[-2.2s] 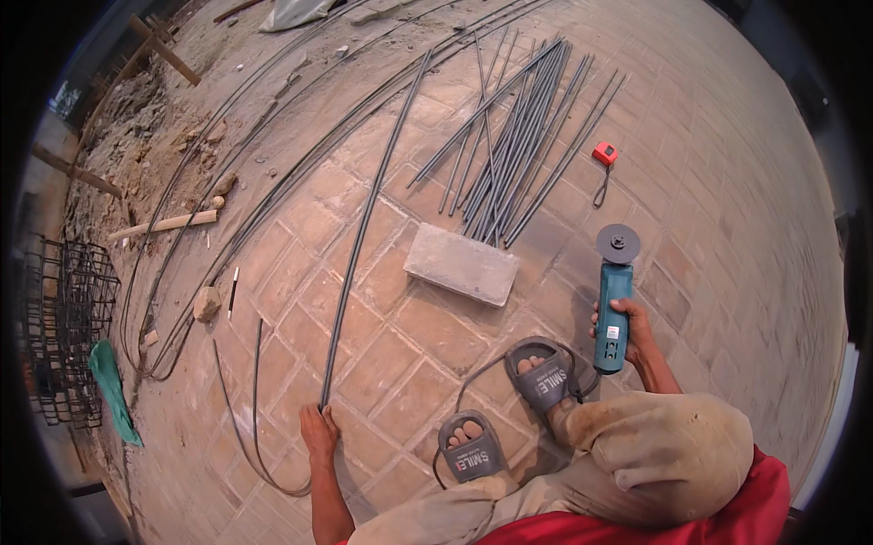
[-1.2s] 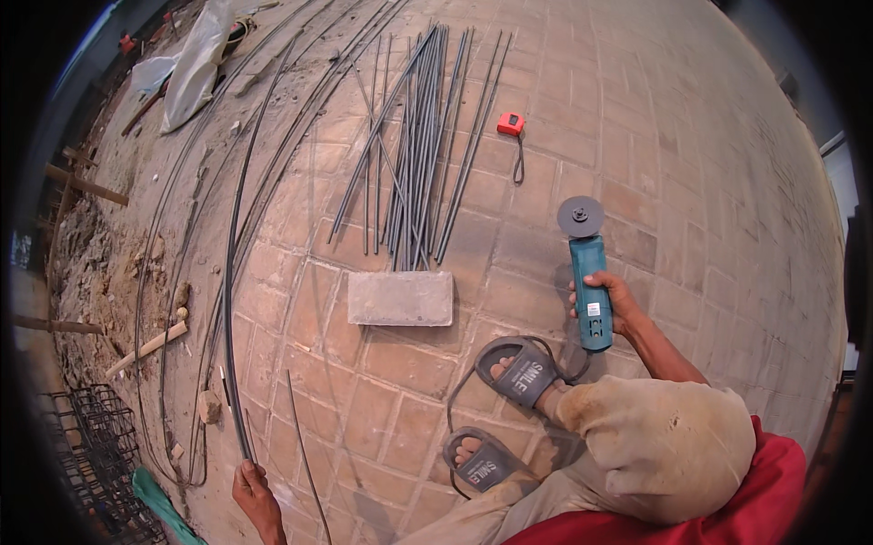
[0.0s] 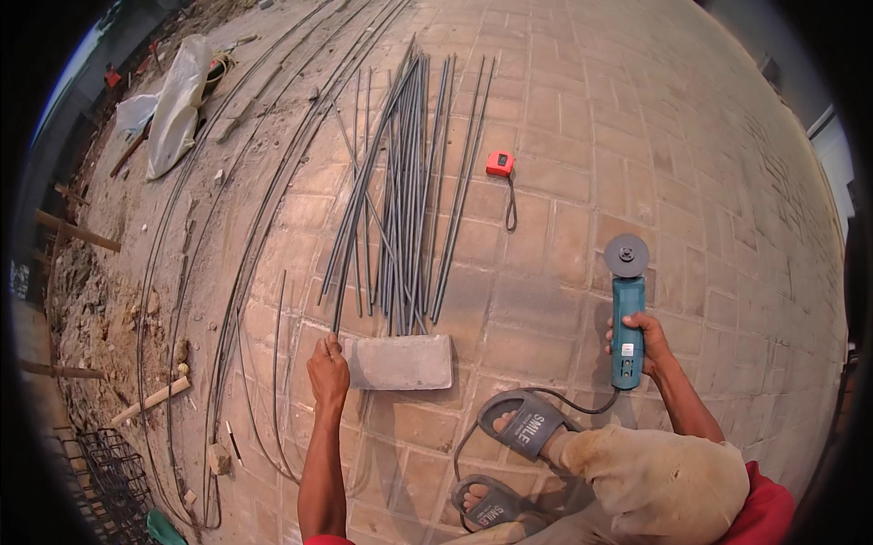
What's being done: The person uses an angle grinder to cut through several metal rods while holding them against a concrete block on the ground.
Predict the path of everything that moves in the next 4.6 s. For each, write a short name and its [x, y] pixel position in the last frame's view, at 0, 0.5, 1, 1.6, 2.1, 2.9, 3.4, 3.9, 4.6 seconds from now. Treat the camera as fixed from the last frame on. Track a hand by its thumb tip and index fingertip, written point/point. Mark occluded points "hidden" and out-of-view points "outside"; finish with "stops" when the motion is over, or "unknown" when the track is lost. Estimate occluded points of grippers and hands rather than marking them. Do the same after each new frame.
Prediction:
teal angle grinder: [628, 315] [626, 318] [624, 315] [618, 312] [610, 312] [516, 282] [495, 290] [483, 295] [469, 290]
pair of long bent metal rods: [337, 324] [381, 367] [390, 385] [385, 392] [392, 381] [397, 380] stops
left hand: [331, 336]/[334, 348] [374, 379]/[377, 393] [384, 404]/[386, 414] [379, 409]/[383, 418] [386, 390]/[390, 405] [394, 390]/[392, 396] stops
right hand: [627, 317]/[613, 318] [625, 321]/[611, 324] [623, 319]/[608, 321] [616, 315]/[602, 319] [609, 314]/[597, 315] [515, 310]/[512, 275] [503, 314]/[498, 276] [492, 315]/[486, 279] [480, 312]/[470, 274]

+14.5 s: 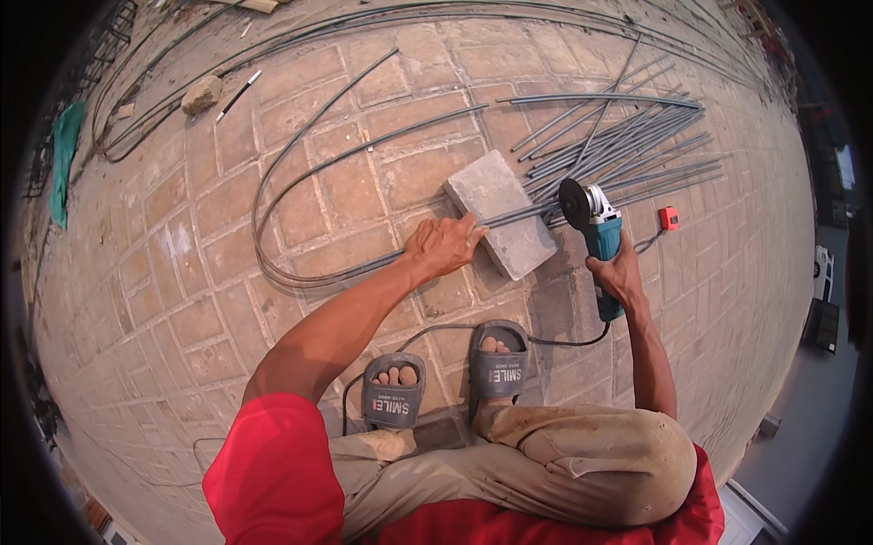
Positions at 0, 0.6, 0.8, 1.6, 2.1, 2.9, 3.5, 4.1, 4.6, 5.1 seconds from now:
teal angle grinder: [603, 243] [603, 240] [602, 237] [605, 236] [604, 237] [603, 247] [601, 235] [604, 235] [601, 242] [631, 305]
right hand: [593, 259]/[607, 231] [593, 257]/[608, 229] [592, 256]/[608, 228] [595, 254]/[609, 228] [596, 255]/[610, 229] [593, 263]/[608, 238] [592, 252]/[607, 228] [595, 253]/[607, 227] [593, 262]/[607, 239] [627, 311]/[620, 300]

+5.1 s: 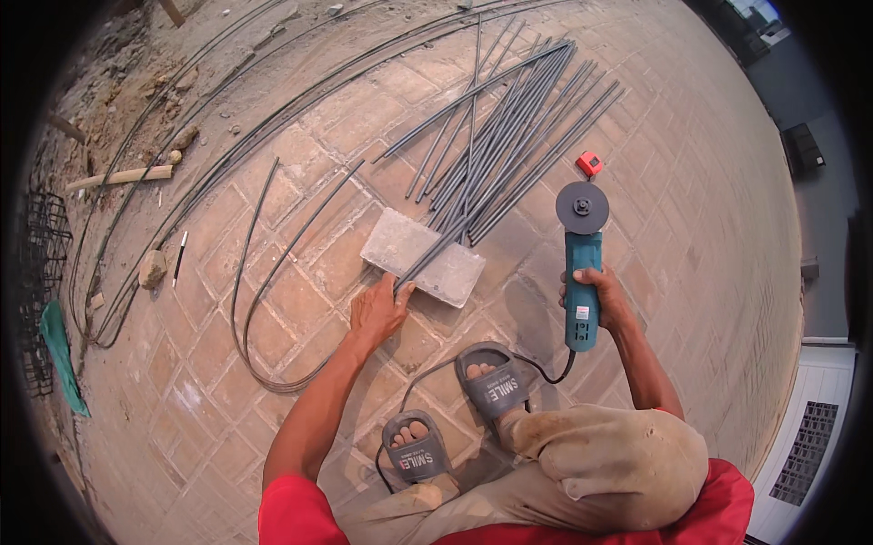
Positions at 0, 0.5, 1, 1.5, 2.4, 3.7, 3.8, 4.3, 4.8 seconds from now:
teal angle grinder: [582, 266] [572, 286] [581, 287] [589, 287] [595, 304] [592, 306] [594, 307] [590, 308] [585, 307]
left hand: [412, 287]/[394, 287] [560, 365]/[543, 344] [603, 334]/[594, 325] [597, 344]/[587, 335] [587, 346]/[582, 351] [573, 357]/[573, 353] [573, 356]/[573, 353] [565, 354]/[569, 353] [558, 336]/[567, 353]
right hand: [579, 275]/[572, 266] [584, 281]/[565, 284] [580, 263]/[566, 272] [587, 266]/[572, 276] [607, 321]/[594, 299] unknown

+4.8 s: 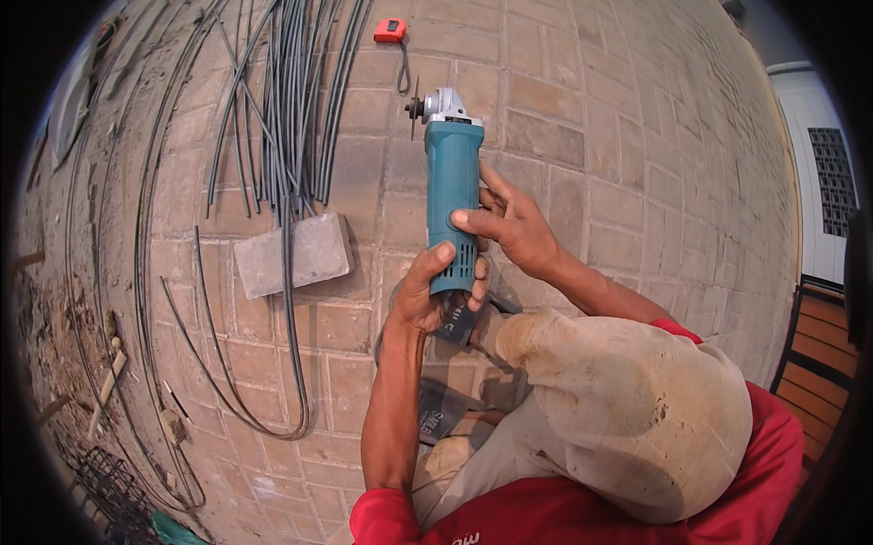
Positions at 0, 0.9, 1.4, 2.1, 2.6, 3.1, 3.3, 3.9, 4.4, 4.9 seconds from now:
teal angle grinder: [452, 188] [451, 191] [454, 187] [454, 190] [453, 193] [449, 193] [452, 194] [452, 193] [483, 182] [487, 193]
left hand: [440, 244]/[478, 246] [426, 260]/[472, 253] [435, 259]/[477, 251] [436, 260]/[476, 254] [436, 263]/[476, 249] [433, 265]/[477, 253] [437, 265]/[475, 251] [465, 249]/[483, 248] [504, 252]/[500, 232] [536, 261]/[489, 256]
right hand: [460, 217]/[462, 162] [454, 226]/[474, 163] [458, 227]/[478, 163] [460, 230]/[480, 165] [461, 232]/[479, 166] [464, 224]/[477, 166] [457, 227]/[477, 168] [503, 194]/[522, 114] [500, 318]/[453, 235] [540, 330]/[518, 256]

